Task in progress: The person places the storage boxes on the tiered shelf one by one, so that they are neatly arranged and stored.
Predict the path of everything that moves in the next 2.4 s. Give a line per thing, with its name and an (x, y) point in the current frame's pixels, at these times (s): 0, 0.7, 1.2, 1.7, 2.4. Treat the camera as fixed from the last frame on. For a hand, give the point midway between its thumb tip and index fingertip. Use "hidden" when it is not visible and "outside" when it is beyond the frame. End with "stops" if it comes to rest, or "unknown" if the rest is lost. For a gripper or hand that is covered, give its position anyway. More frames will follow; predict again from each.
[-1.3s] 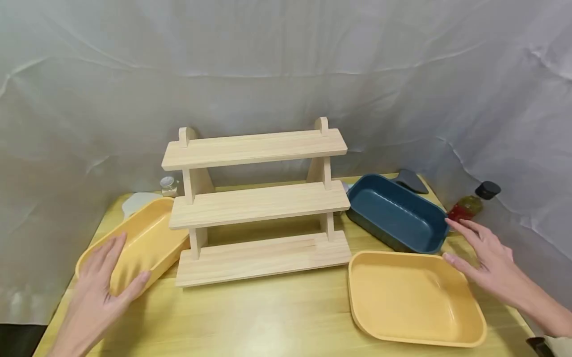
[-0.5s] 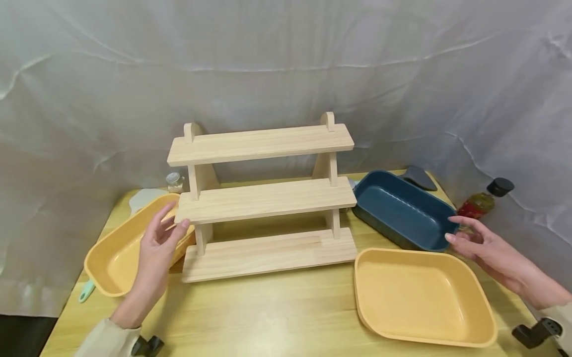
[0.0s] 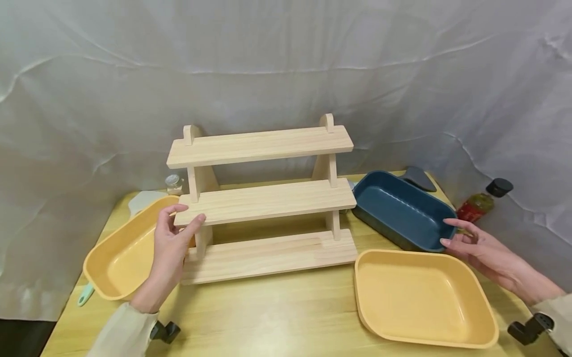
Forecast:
dark blue storage box: (405, 211) (407, 210) (411, 208) (424, 194) (423, 139)
right hand: (446, 232) (453, 225) (464, 221) (482, 207) (496, 158)

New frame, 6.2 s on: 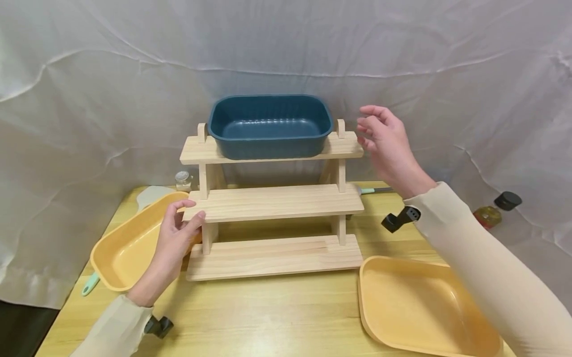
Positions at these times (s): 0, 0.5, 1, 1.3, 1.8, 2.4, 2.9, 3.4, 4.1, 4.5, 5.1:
yellow storage box: (425, 306) (425, 306) (425, 306) (425, 306) (425, 306) (425, 306) (425, 306) (436, 305) (430, 277) (394, 248) (332, 222)
right hand: (361, 115) (386, 129) (421, 154) (452, 179) (481, 232) (478, 275) (473, 288) (481, 280) (481, 254) (451, 228) (391, 203)

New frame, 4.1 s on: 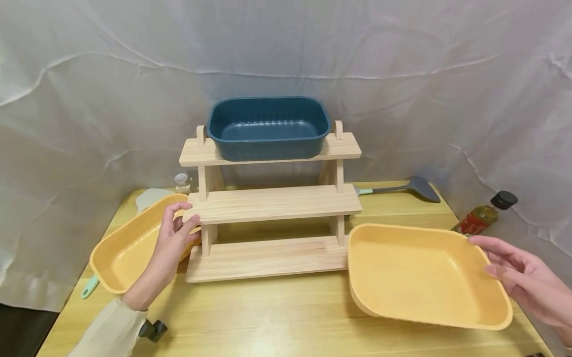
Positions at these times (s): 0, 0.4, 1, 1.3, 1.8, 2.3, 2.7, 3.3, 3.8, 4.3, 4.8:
yellow storage box: (426, 276) (391, 247) (329, 222) (306, 213) (281, 201) (276, 195) (276, 195) (275, 193) (273, 188) stops
right hand: (478, 253) (448, 228) (388, 203) (364, 196) (339, 185) (331, 178) (333, 186) (330, 190) (329, 180) (327, 174) (328, 173)

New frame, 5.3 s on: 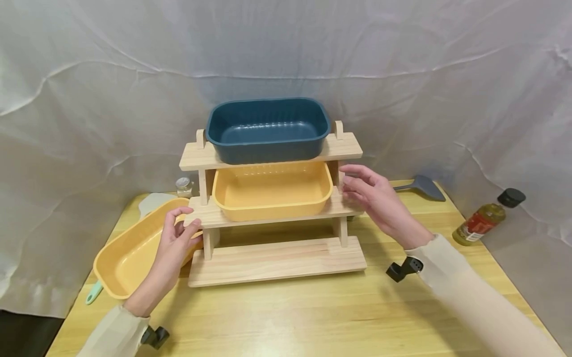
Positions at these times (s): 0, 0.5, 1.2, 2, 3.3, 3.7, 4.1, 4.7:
left hand: (198, 214) (197, 214) (198, 215) (169, 220) (93, 261) (109, 263) (112, 267) (109, 271)
right hand: (343, 174) (357, 184) (353, 197) stops

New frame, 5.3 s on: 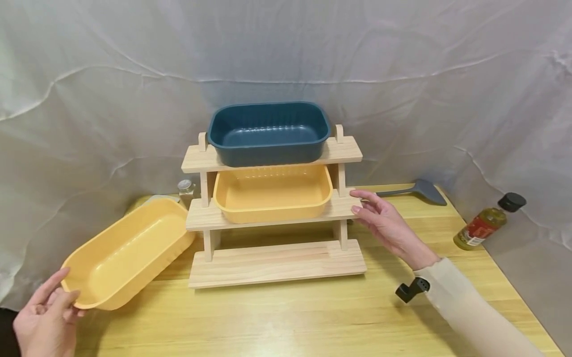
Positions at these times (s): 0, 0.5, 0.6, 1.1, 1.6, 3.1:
yellow storage box: (129, 254) (109, 248) (99, 247) (122, 264) (198, 282) (274, 263)
left hand: (77, 277) (46, 275) (40, 274) (56, 269) (142, 271) (224, 254)

